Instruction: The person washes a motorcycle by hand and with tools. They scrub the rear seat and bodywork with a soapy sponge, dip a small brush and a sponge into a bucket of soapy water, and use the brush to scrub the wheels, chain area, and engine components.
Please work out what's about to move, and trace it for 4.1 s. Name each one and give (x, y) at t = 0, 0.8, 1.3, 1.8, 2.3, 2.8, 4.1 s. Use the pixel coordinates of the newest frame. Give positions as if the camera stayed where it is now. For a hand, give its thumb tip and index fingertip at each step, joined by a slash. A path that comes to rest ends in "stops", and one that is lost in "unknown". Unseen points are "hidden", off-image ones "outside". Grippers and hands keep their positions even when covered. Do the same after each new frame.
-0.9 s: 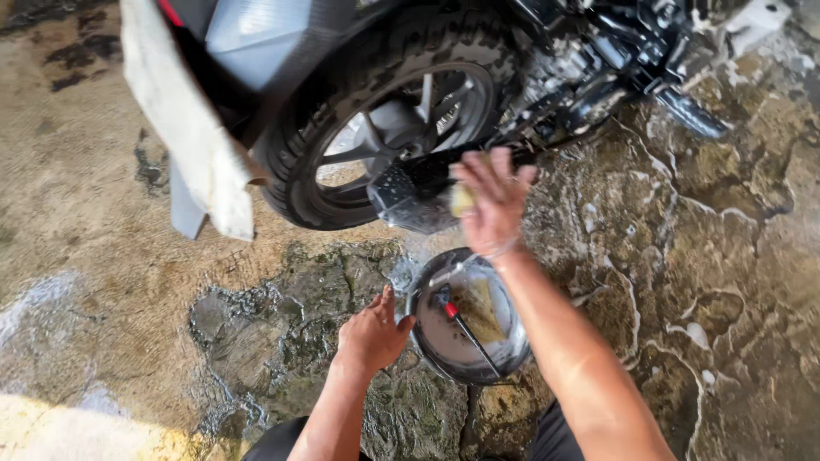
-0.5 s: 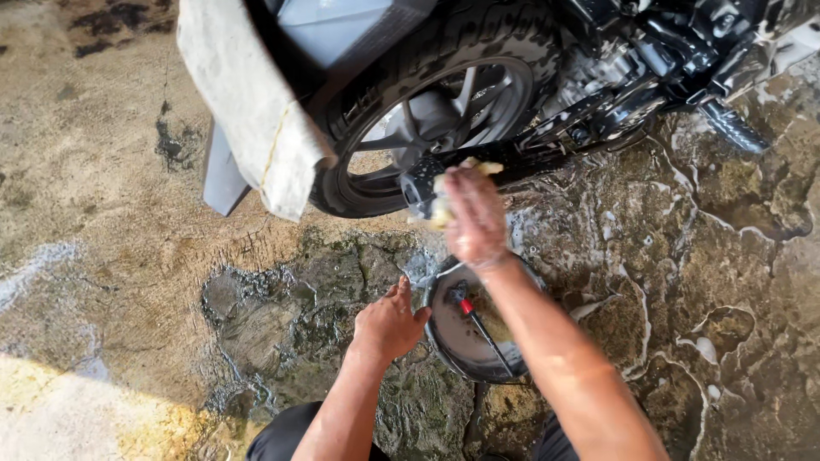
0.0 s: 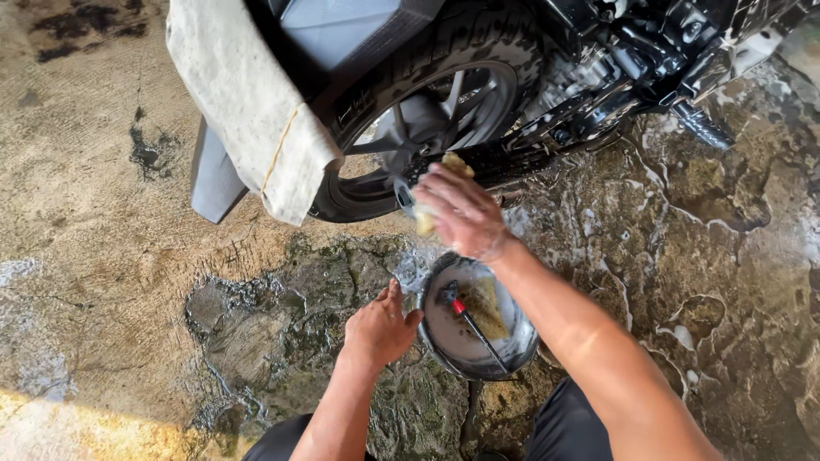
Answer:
soapy yellow sponge: (438, 195) (552, 172) (552, 159) (531, 130) (547, 134) (550, 118) (572, 46)
left hand: (420, 314)/(396, 287) (432, 311)/(406, 282) (438, 312)/(412, 284) (443, 319)/(416, 285) (445, 342)/(413, 307) (439, 342)/(401, 310) (515, 275)/(474, 244)
right hand: (428, 212)/(418, 190) (556, 171)/(561, 151) (549, 163)/(549, 152) (542, 126)/(544, 109) (570, 137)/(537, 107) (557, 125)/(547, 107) (574, 49)/(601, 48)

